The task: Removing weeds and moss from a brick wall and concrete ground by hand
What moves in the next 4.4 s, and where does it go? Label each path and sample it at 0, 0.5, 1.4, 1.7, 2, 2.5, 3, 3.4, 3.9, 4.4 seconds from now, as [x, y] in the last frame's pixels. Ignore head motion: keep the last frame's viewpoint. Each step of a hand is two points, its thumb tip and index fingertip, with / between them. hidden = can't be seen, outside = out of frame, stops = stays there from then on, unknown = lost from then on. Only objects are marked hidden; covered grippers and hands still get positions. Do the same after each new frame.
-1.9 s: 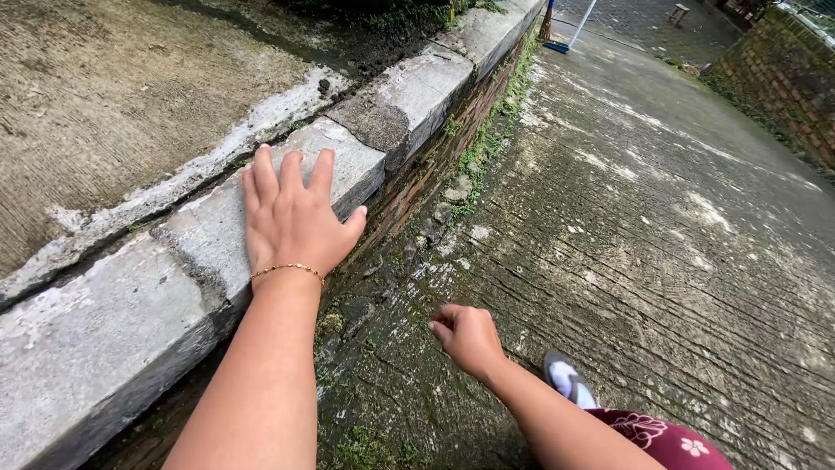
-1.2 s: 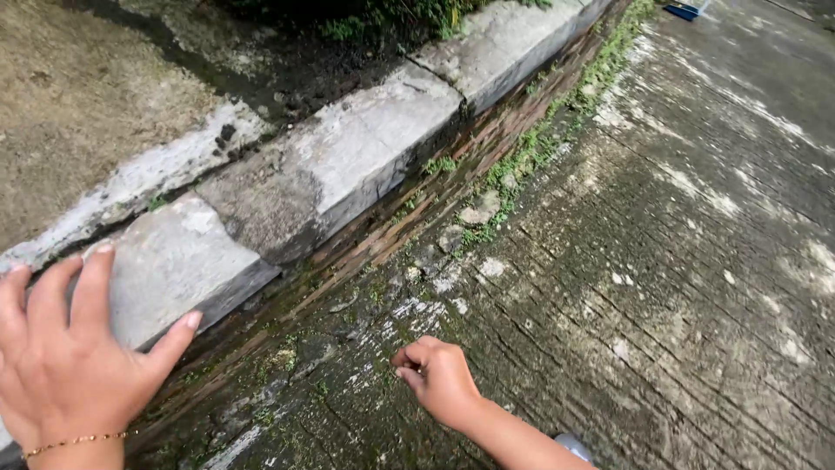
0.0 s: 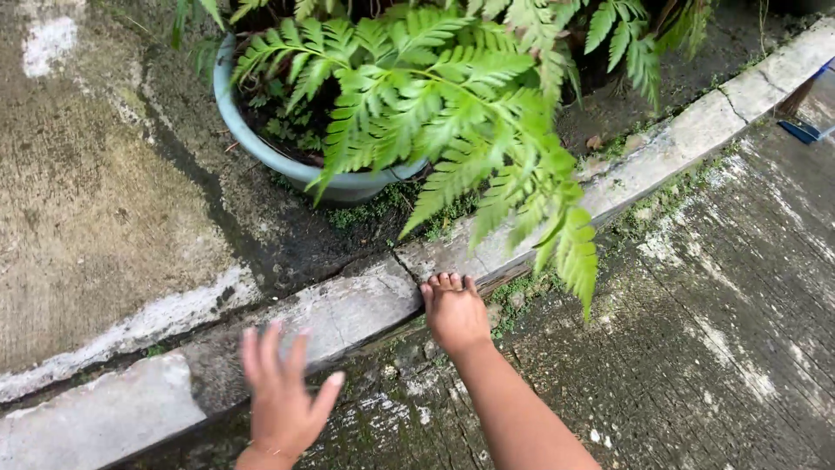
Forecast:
leafy green weed clump: [527, 199] [527, 199] [527, 183] [526, 182] [561, 165] [531, 184] hidden hidden hidden [444, 212]
left hand: [337, 372]/[305, 329] [385, 279]/[366, 282] [349, 327]/[328, 333] [352, 335]/[328, 345] [372, 299]/[343, 312] [384, 294]/[348, 315] [429, 277]/[368, 265] [439, 276]/[368, 263] stops
right hand: [422, 287]/[432, 291] [460, 324]/[445, 309] [528, 198]/[535, 190] [532, 191]/[542, 193] [570, 175]/[576, 174] [526, 200]/[525, 197] [543, 179]/[547, 178] [504, 201]/[500, 205] [438, 211]/[442, 188] [457, 205]/[459, 206]

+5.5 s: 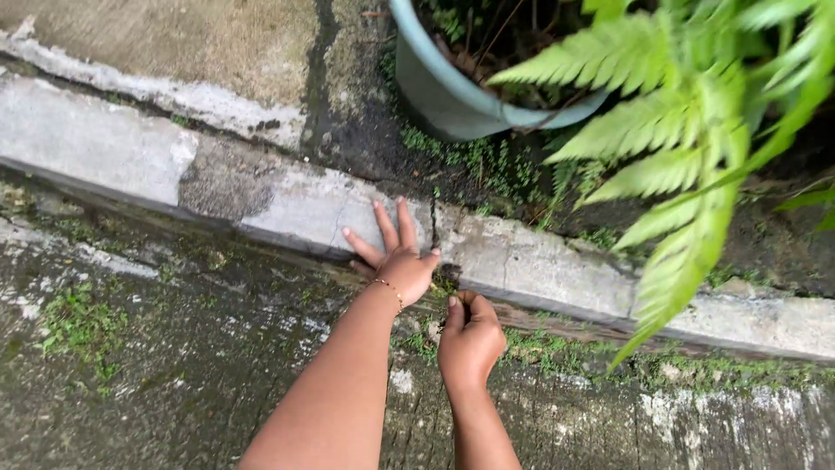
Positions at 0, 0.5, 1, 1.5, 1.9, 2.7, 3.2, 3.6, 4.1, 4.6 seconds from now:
leafy green weed clump: [447, 285] [361, 345] [336, 362] stops
left hand: [434, 253]/[402, 201] [338, 353]/[322, 318] [337, 304]/[335, 282] [328, 319]/[325, 301] [318, 345]/[316, 326] [309, 367]/[305, 350] [322, 360]/[319, 342] [344, 342]/[343, 324] [390, 282]/[386, 275] [388, 272]/[389, 275]
right hand: [458, 301]/[457, 298] [365, 346]/[359, 339] [362, 321]/[361, 311] [383, 317]/[377, 311] [400, 285]/[408, 281] [407, 277]/[406, 277] [370, 300]/[359, 301] [396, 321]/[395, 317] [484, 220]/[509, 203] [486, 216]/[508, 205]

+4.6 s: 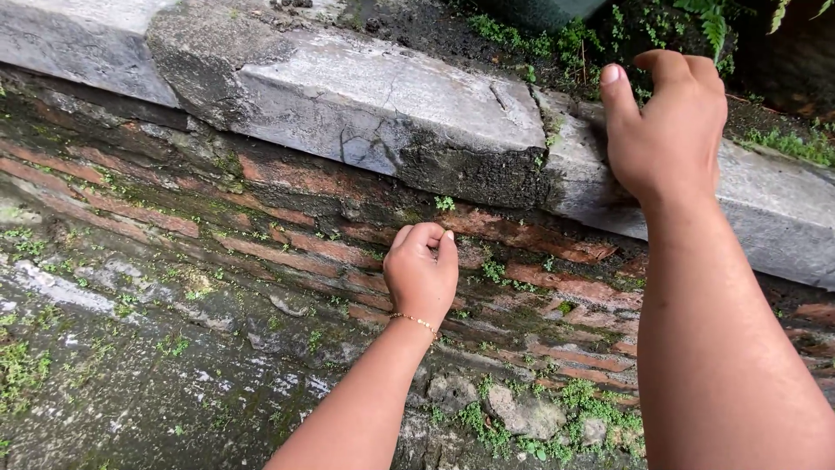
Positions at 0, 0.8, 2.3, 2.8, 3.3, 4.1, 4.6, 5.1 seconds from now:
left hand: [444, 236]/[445, 241] [446, 202]/[439, 200] [488, 279]/[494, 266] [479, 283]/[483, 286] [433, 344]/[426, 338] [344, 434]/[340, 425] [352, 428]/[348, 419] [349, 426]/[346, 420]
right hand: [614, 70]/[641, 61] [615, 70]/[639, 72] [609, 71]/[641, 93] [631, 71]/[666, 70] unknown

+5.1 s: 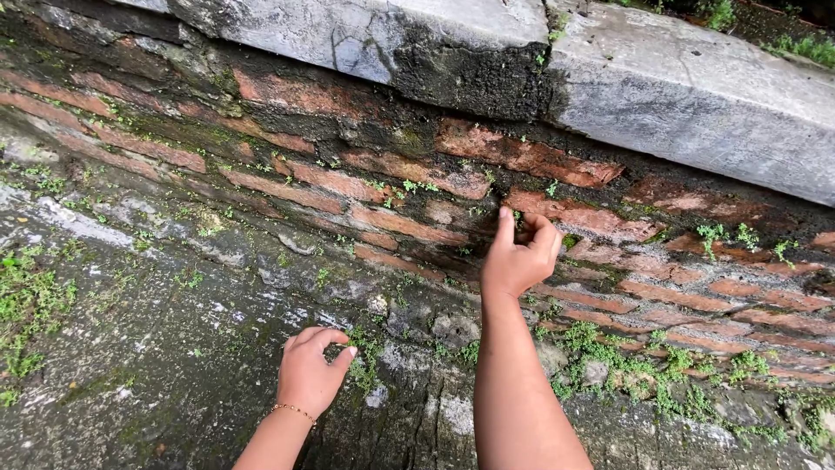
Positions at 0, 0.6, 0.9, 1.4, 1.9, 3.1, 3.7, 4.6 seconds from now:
pale green weed sprig: [416, 185] [416, 185] [416, 185] [416, 185] [416, 185] [416, 185] [416, 185] [433, 190]
left hand: [351, 349]/[349, 345] [360, 349]/[358, 344] [361, 350]/[358, 345] [362, 349]/[360, 344] [364, 348]/[362, 344] [333, 286]/[337, 276] [365, 300]/[370, 312] [338, 306]/[347, 308]
right hand: [509, 210]/[528, 219] [533, 223]/[540, 230] [514, 216]/[527, 220] [549, 209]/[555, 216] [558, 186]/[562, 182] [388, 233]/[380, 227] [413, 175]/[409, 193] [428, 198]/[426, 200]

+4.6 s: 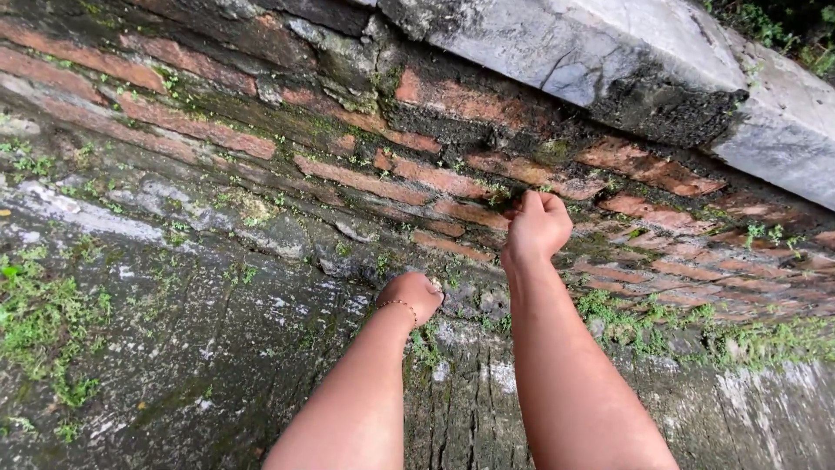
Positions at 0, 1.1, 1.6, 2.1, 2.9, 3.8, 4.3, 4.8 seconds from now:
left hand: [438, 302]/[437, 301] [404, 290]/[395, 292] [386, 299]/[372, 300] [350, 312]/[344, 314] [279, 314]/[285, 298] [278, 327]/[287, 311] [314, 327]/[320, 314] [296, 315]/[299, 302]
right hand: [526, 197]/[525, 198] [482, 180]/[497, 184] [475, 230]/[475, 235] [428, 324]/[426, 317] [386, 269]/[385, 258] [384, 294]/[386, 295] [391, 308]/[393, 303] [345, 256]/[342, 244]

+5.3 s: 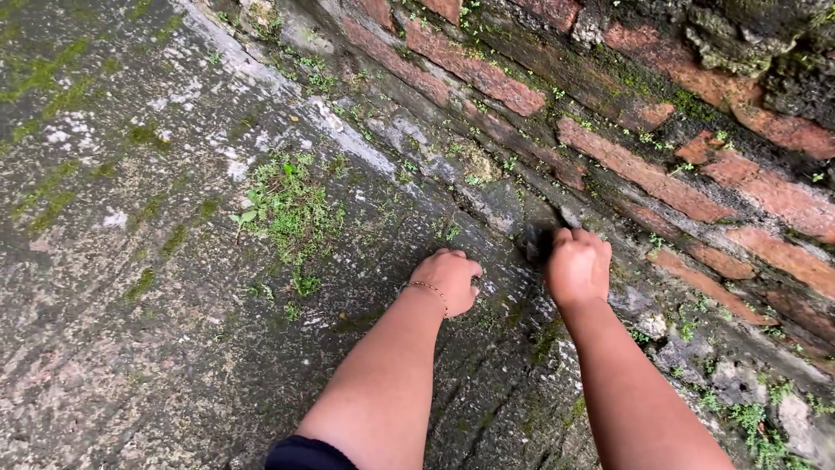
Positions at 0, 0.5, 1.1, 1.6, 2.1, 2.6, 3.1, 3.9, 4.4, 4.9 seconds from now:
left hand: [472, 292]/[477, 279] [518, 326]/[522, 304] [741, 372]/[719, 387] [815, 406]/[787, 412] outside outside/[800, 440] outside/[831, 429] outside/[779, 413] outside/[832, 423] outside/[832, 260]
right hand: [563, 249]/[559, 252] [601, 363]/[605, 362] [686, 390]/[681, 388] [726, 431]/[752, 387] [817, 397]/[812, 388] outside outside outside outside outside

